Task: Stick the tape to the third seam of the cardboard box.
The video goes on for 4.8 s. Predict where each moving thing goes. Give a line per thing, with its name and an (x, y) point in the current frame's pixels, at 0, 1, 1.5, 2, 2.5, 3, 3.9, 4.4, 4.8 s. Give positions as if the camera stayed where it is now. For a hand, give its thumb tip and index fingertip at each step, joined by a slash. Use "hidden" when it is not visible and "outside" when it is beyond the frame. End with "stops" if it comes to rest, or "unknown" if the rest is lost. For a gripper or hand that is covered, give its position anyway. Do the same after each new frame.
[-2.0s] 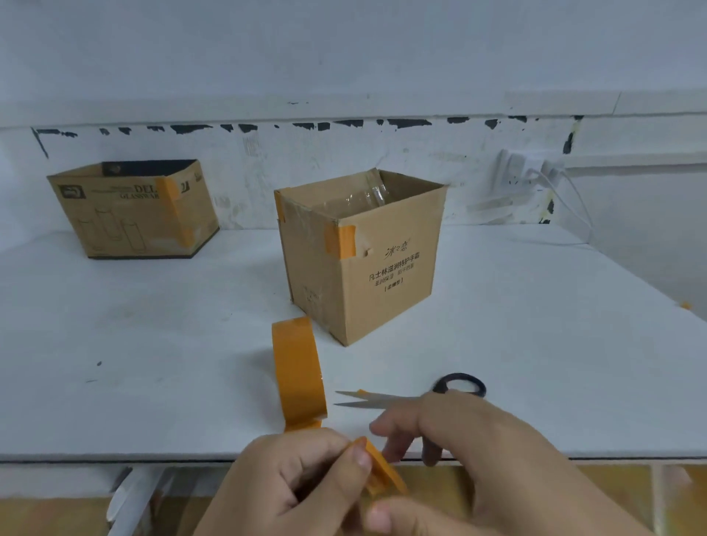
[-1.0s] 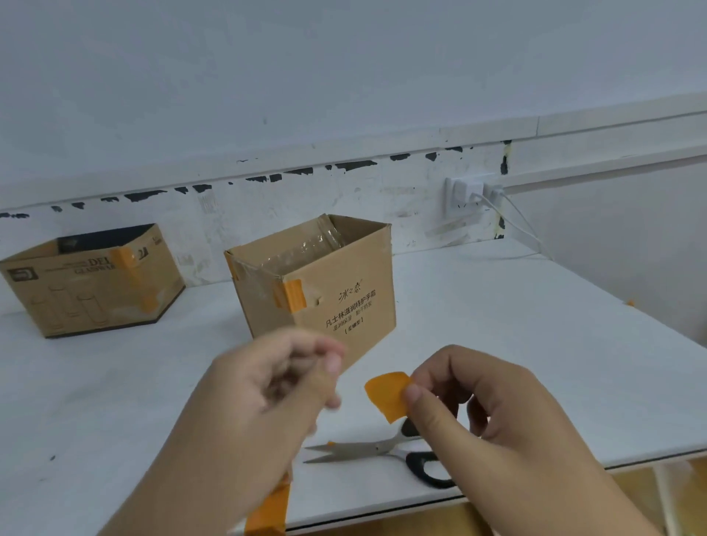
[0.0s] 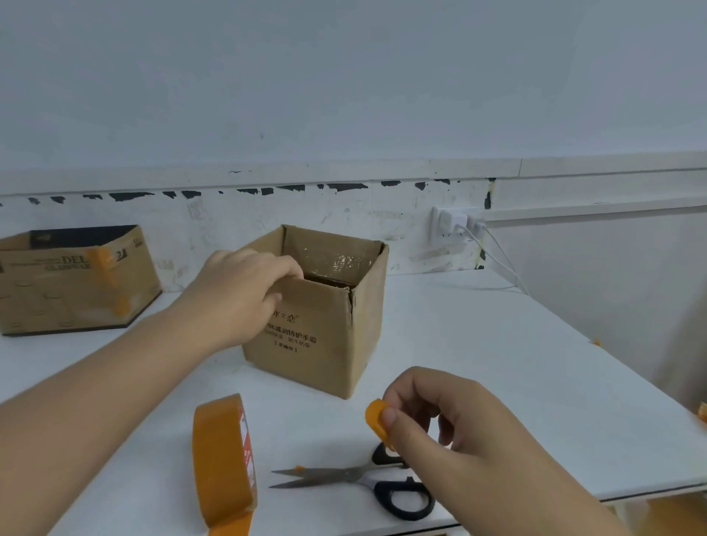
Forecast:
small open cardboard box with Chinese print: (316, 309) (304, 317) (301, 322) stops
small piece of orange tape: (379, 419) (332, 287) (321, 250) (322, 251) (319, 258) (318, 259) (323, 266) (325, 271) (321, 276)
left hand: (284, 284)/(305, 277) (303, 289)/(318, 282) (315, 291)/(323, 289) (320, 291)/(324, 295) (318, 292)/(326, 295) (319, 292)/(326, 291) (317, 298)/(321, 291) (320, 306)/(328, 282) (324, 311)/(326, 288)
right hand: (379, 411)/(383, 413) (336, 309)/(328, 289) (320, 293)/(320, 248) (323, 293)/(326, 248) (320, 289)/(324, 255) (322, 289)/(326, 256) (322, 290)/(324, 261) (322, 298)/(324, 267) (323, 305)/(327, 271)

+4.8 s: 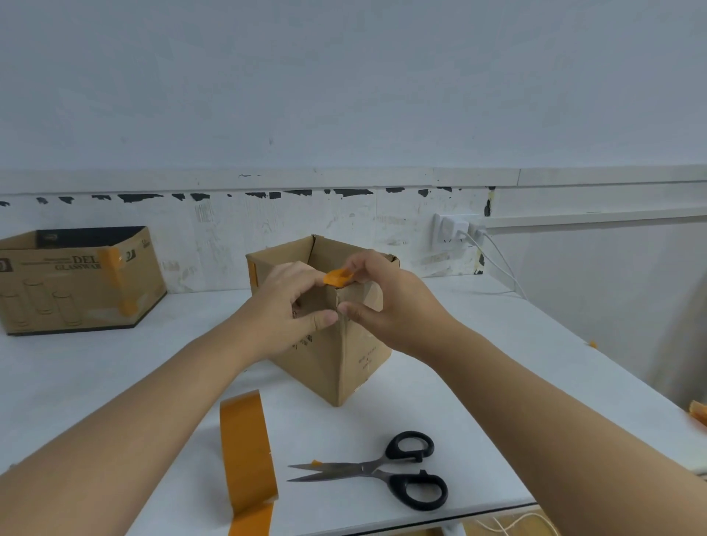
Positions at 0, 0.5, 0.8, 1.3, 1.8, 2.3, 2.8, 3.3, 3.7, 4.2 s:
small piece of orange tape: (338, 277) (339, 277) (338, 279) (334, 266) (335, 296) (339, 316) (335, 314) (339, 312) (338, 309) (337, 306)
left hand: (339, 310)/(342, 288) (343, 321)/(340, 287) (341, 319)/(334, 287) (337, 267)/(331, 246) (329, 297)/(337, 291) (335, 314)/(345, 308) (333, 310)/(331, 307) (333, 308)/(331, 310) (331, 305)/(329, 304) (334, 299)/(331, 300)
right hand: (339, 305)/(343, 272) (341, 312)/(344, 276) (341, 318)/(341, 274) (344, 274)/(337, 268) (341, 290)/(341, 301) (344, 306)/(353, 300) (339, 308)/(346, 315) (346, 306)/(349, 311) (345, 302)/(346, 309) (344, 300)/(353, 309)

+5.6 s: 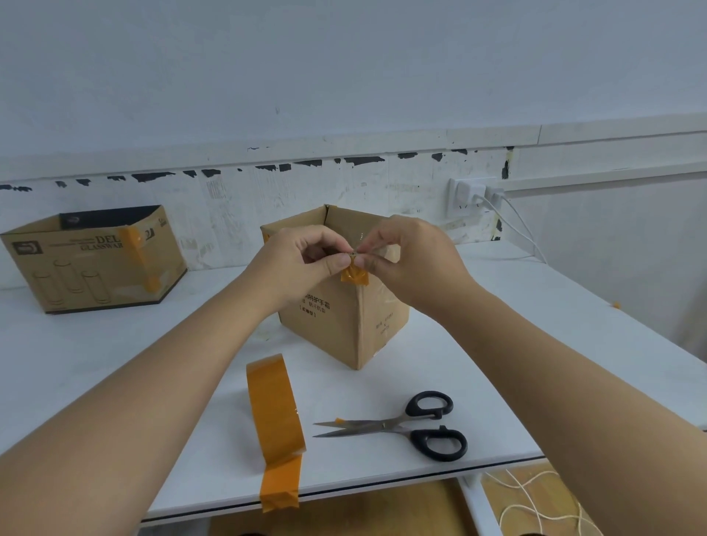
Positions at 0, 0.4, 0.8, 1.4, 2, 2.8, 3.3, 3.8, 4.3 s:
left hand: (350, 258)/(356, 251) (345, 259)/(356, 246) (352, 271)/(356, 249) (349, 278)/(356, 250) (357, 275)/(357, 252) (349, 255)/(356, 256) (353, 260)/(356, 256) (350, 272)/(356, 254) (358, 285)/(358, 252)
right hand: (354, 254)/(357, 253) (361, 258)/(358, 251) (363, 267)/(360, 251) (361, 276)/(362, 251) (359, 279)/(361, 252) (356, 254)/(358, 254) (356, 252)/(356, 254) (357, 266)/(359, 253) (360, 278)/(362, 252)

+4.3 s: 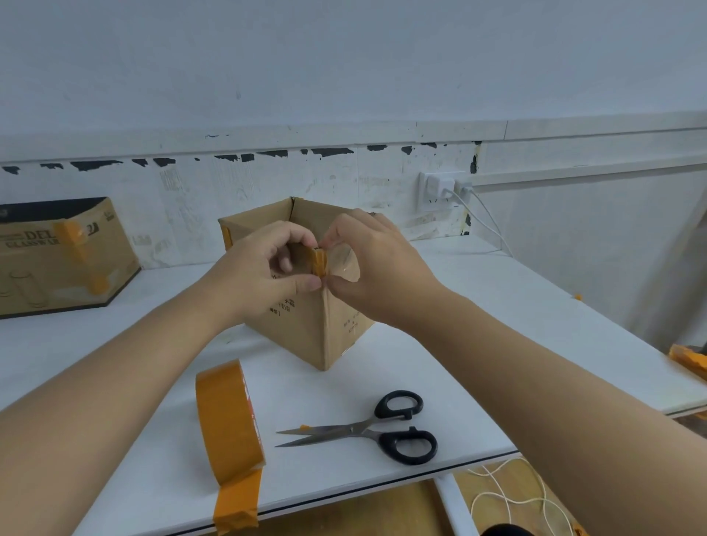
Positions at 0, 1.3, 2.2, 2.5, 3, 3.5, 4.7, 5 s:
left hand: (323, 282)/(322, 246) (313, 251)/(319, 251) (315, 272)/(319, 249) (318, 266)/(318, 251) (314, 256)/(317, 251) (314, 255)/(319, 251) (190, 396)/(211, 355) outside
right hand: (325, 274)/(326, 247) (322, 251)/(320, 249) (326, 267)/(326, 246) (325, 263)/(323, 245) (323, 258)/(321, 246) (323, 254)/(322, 247) (304, 347)/(285, 336) (230, 437)/(236, 437)

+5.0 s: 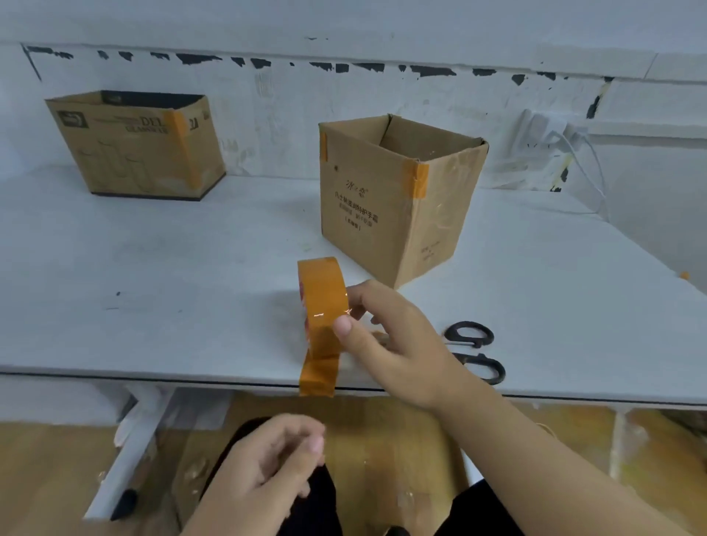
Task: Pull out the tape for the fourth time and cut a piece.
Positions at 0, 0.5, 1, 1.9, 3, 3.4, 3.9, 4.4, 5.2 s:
black-handled scissors: (447, 346) (447, 346) (447, 346) (447, 346) (447, 346) (447, 346) (443, 343) (455, 345) (431, 443)
left hand: (329, 435)/(337, 428) (314, 388)/(329, 392) (312, 416)/(324, 438) (316, 448)/(326, 477) (329, 401)/(333, 422) (324, 408)/(332, 441) (303, 404)/(313, 413) (322, 414)/(325, 434) (317, 417)/(330, 437)
right hand: (333, 315)/(329, 321) (324, 341)/(347, 348) (320, 339)/(343, 355) (321, 337)/(344, 346) (320, 341)/(345, 351) (384, 297)/(373, 298) (465, 347)/(457, 327) (477, 349)/(483, 343) (464, 481)/(458, 445)

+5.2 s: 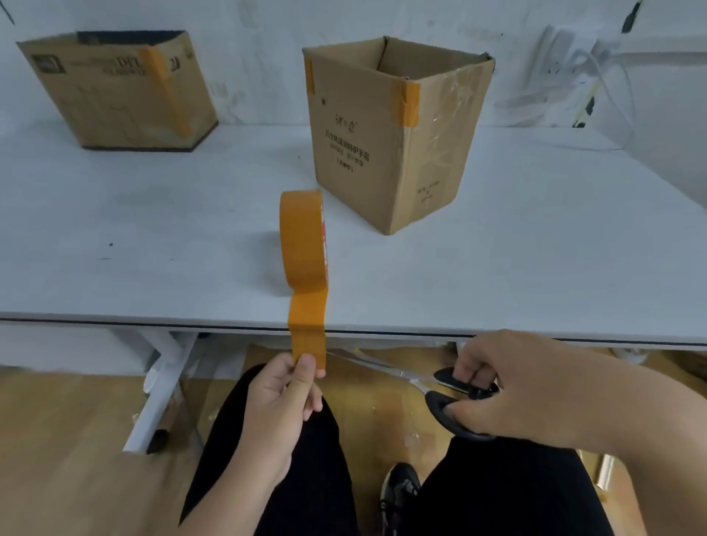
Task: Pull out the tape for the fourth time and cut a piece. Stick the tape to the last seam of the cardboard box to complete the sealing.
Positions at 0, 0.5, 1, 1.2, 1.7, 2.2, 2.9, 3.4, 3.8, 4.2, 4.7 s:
black-handled scissors: (414, 378) (411, 372) (367, 351) (359, 349) (378, 367) (453, 289) (449, 275) (449, 275) (449, 275) hidden hidden
small piece of orange tape: hidden hidden hidden (308, 354) (301, 381) (315, 376) (399, 312) (436, 296) (444, 283) (466, 256) (449, 262)
left hand: (309, 358)/(323, 377) (313, 358)/(326, 371) (320, 361)/(327, 371) (320, 362)/(326, 373) (303, 384)/(315, 396) (316, 380)/(328, 396) (415, 341)/(413, 261) (460, 325)/(458, 251) (472, 287)/(473, 216) (511, 259)/(496, 206) (471, 260)/(477, 219)
right hand: (444, 413)/(446, 382) (445, 401)/(451, 383) (389, 374)/(414, 368) (379, 366)/(409, 362) (407, 372)/(411, 355) (494, 299)/(488, 287) (408, 341)/(399, 292) (437, 328)/(428, 308) (449, 290)/(437, 293) (502, 264)/(454, 262) (453, 262)/(442, 279)

